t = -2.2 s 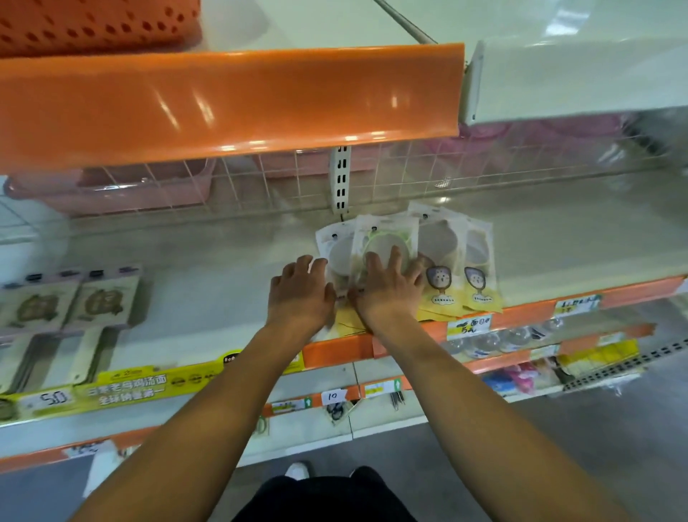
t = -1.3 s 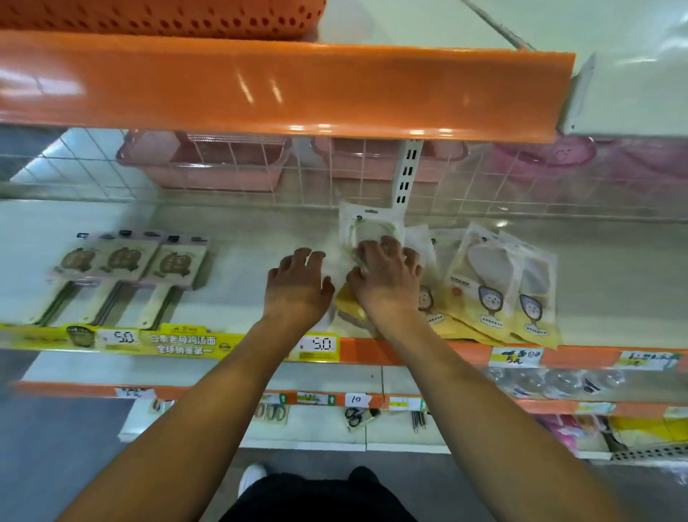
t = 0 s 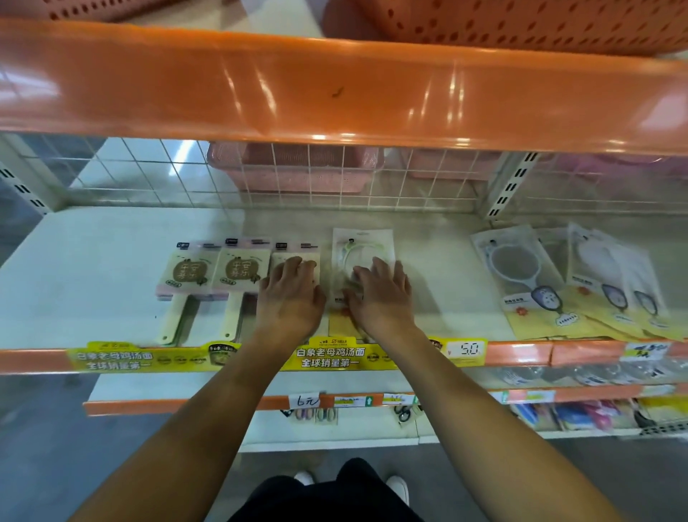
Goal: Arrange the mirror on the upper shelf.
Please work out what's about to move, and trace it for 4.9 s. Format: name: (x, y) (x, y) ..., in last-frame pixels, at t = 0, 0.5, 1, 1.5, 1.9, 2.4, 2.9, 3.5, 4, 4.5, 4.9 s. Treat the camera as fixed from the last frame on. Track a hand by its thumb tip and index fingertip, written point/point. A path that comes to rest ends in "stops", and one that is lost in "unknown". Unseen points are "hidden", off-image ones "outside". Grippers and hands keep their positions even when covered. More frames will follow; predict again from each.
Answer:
packaged pink hand mirror: (598, 280) (598, 280) (598, 280) (598, 280) (598, 280) (598, 280) (599, 275) (586, 272) (570, 272) (493, 257) (441, 257)
left hand: (317, 288)/(310, 269) (319, 303)/(314, 281) (322, 300)/(316, 275) (391, 290)/(386, 263) (475, 297)/(469, 268) (548, 302)/(542, 274) (558, 287)/(551, 263) (551, 284)/(543, 259) (521, 280)/(512, 254) (446, 273)/(438, 247) (396, 270)/(388, 246)
right hand: (347, 287)/(356, 271) (345, 297)/(352, 273) (342, 297)/(352, 270) (417, 282)/(433, 257) (494, 293)/(511, 269) (572, 295)/(589, 277) (583, 270)/(605, 259) (580, 277)/(589, 261) (567, 274)/(569, 258) (491, 264)/(492, 242) (434, 261)/(437, 240)

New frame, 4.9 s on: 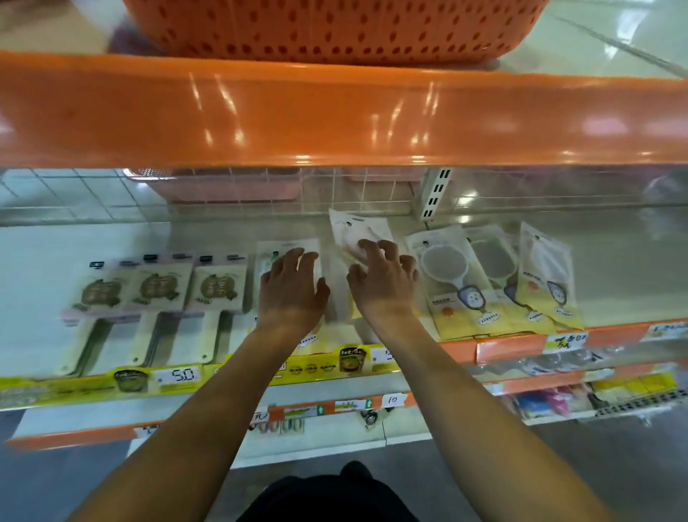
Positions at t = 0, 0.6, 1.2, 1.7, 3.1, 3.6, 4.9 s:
packaged pink hand mirror: (368, 262) (361, 283) (358, 284) (356, 288) stops
packaged yellow hand mirror: (548, 276) (548, 276) (548, 276) (548, 276) (541, 275) (531, 271) (522, 276)
left hand: (319, 279)/(312, 254) (309, 285)/(301, 262) (307, 290)/(299, 266) (306, 293)/(297, 266) (496, 308)/(488, 282) (516, 289)/(504, 266) (514, 272)/(505, 251)
right hand: (357, 267)/(361, 245) (340, 292)/(352, 270) (339, 298)/(343, 275) (334, 301)/(340, 272) (536, 303)/(549, 282) (538, 274)/(554, 262) (525, 270)/(535, 263)

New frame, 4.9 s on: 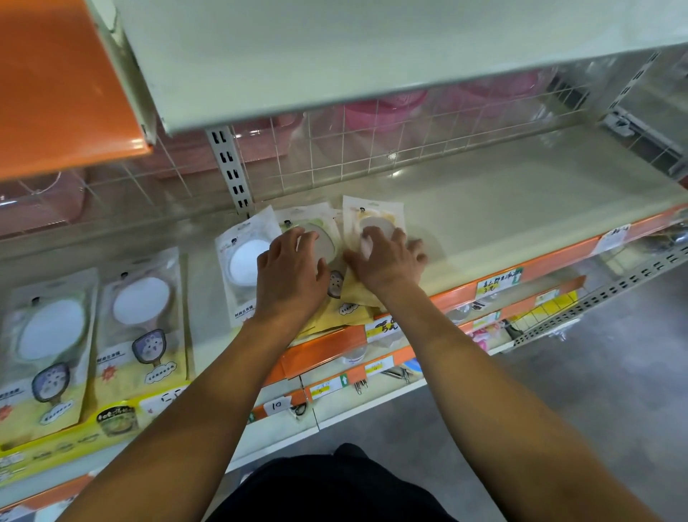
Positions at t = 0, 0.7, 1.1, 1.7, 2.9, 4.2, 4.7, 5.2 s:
packaged yellow hand mirror: (375, 248) (373, 251) (347, 250) (182, 295) (126, 325) stops
left hand: (320, 261)/(311, 237) (321, 263)/(311, 239) (295, 271)/(284, 244) (128, 333)/(116, 304) (45, 365)/(36, 336) (127, 329)/(122, 298) (192, 309)/(188, 278) (189, 309)/(183, 280)
right hand: (346, 251)/(364, 238) (361, 255)/(359, 235) (334, 250)/(336, 227) (171, 299)/(179, 273) (106, 336)/(122, 317) (161, 302)/(178, 269) (225, 300)/(244, 262) (224, 306)/(243, 266)

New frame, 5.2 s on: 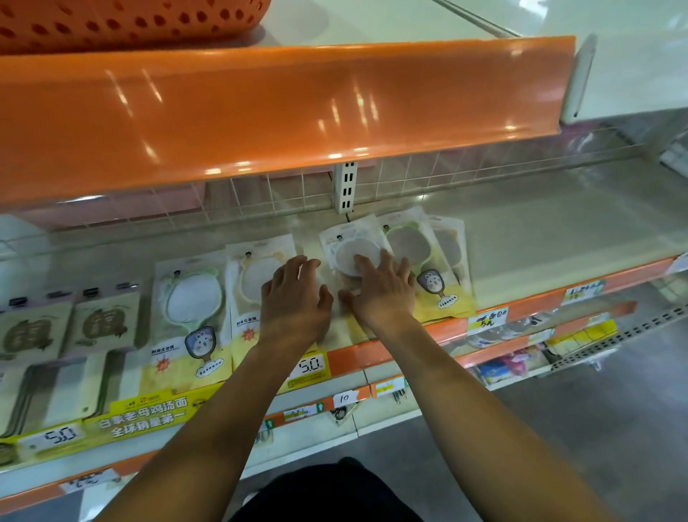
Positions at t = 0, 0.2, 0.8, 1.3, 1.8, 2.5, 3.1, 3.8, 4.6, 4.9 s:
packaged pale blue hand mirror: (363, 273) (359, 271) (335, 267) (249, 278) (196, 305) (196, 316) (188, 319) stops
packaged green hand mirror: (420, 264) (420, 264) (420, 264) (420, 264) (420, 264) (420, 264) (420, 264) (420, 264) (420, 264) (405, 261)
left hand: (321, 288)/(314, 263) (318, 289)/(309, 265) (289, 288)/(280, 263) (196, 309)/(185, 283) (126, 345)/(114, 320) (115, 347)/(105, 321) (104, 346)/(95, 321) (190, 325)/(184, 293) (358, 286)/(351, 259) (357, 277)/(350, 253)
right hand: (341, 291)/(357, 257) (350, 287)/(353, 263) (328, 270)/(329, 250) (235, 285)/(240, 259) (174, 314)/(187, 284) (160, 328)/(176, 297) (146, 333)/(166, 303) (221, 313)/(240, 279) (381, 286)/(398, 259) (381, 279)/(396, 250)

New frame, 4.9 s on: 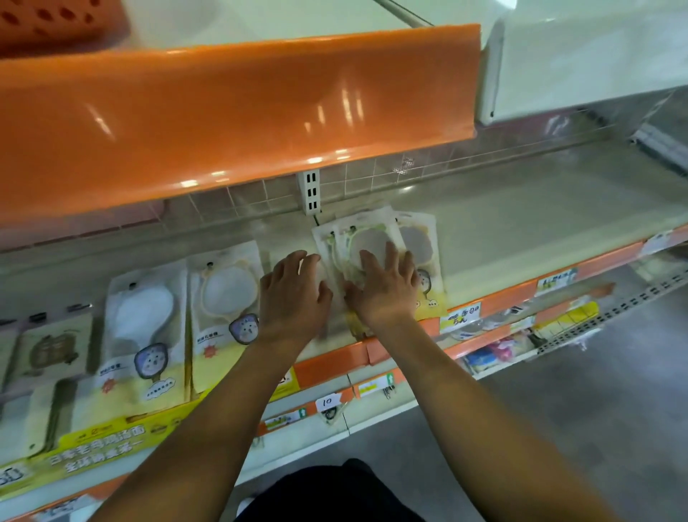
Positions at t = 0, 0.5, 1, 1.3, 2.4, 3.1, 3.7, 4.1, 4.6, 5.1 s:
packaged green hand mirror: (374, 262) (366, 268) (349, 274) (302, 285) (230, 305) (221, 309) (228, 310) stops
packaged yellow hand mirror: (420, 260) (420, 260) (420, 260) (420, 260) (420, 260) (420, 260) (420, 260) (420, 260) (407, 260) (403, 262)
left hand: (321, 283)/(313, 258) (314, 283)/(305, 259) (292, 292)/(282, 266) (247, 304)/(237, 277) (167, 321)/(157, 296) (156, 329)/(145, 300) (267, 306)/(259, 276) (336, 286)/(327, 258) (362, 274)/(352, 250) (357, 277)/(347, 254)
right hand: (349, 283)/(363, 251) (356, 282)/(359, 262) (336, 283)/(338, 265) (289, 289)/(291, 271) (195, 317)/(217, 286) (184, 321)/(210, 295) (291, 296)/(311, 268) (359, 276)/(378, 251) (381, 263)/(400, 245) (378, 270)/(389, 250)

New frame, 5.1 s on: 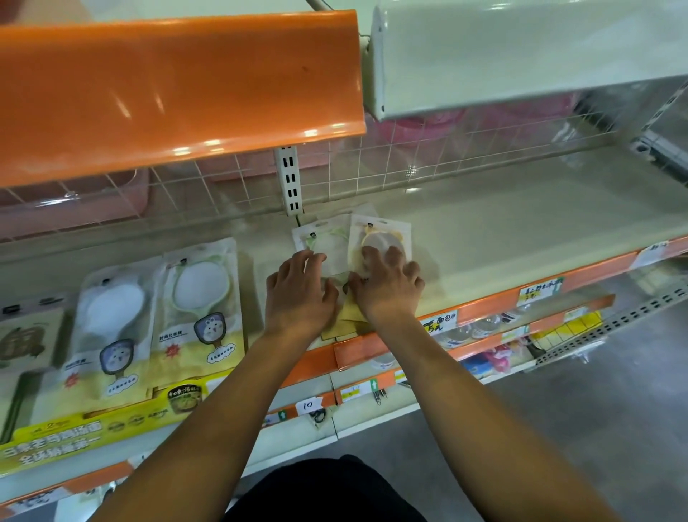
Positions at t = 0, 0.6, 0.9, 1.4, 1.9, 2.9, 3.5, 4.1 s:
packaged yellow hand mirror: (380, 266) (365, 267) (333, 270) (222, 276) (117, 310) (115, 330) (119, 327) (109, 332)
left hand: (328, 280)/(321, 256) (303, 295)/(291, 267) (263, 299)/(254, 271) (153, 319)/(142, 290) (20, 371)/(7, 341) (6, 380)/outside (23, 374)/(13, 341) (150, 342)/(142, 306)
right hand: (353, 274)/(366, 253) (348, 283)/(348, 258) (316, 286)/(316, 259) (196, 293)/(199, 264) (74, 333)/(82, 302) (70, 349)/(95, 310) (78, 351)/(110, 309) (189, 315)/(219, 282)

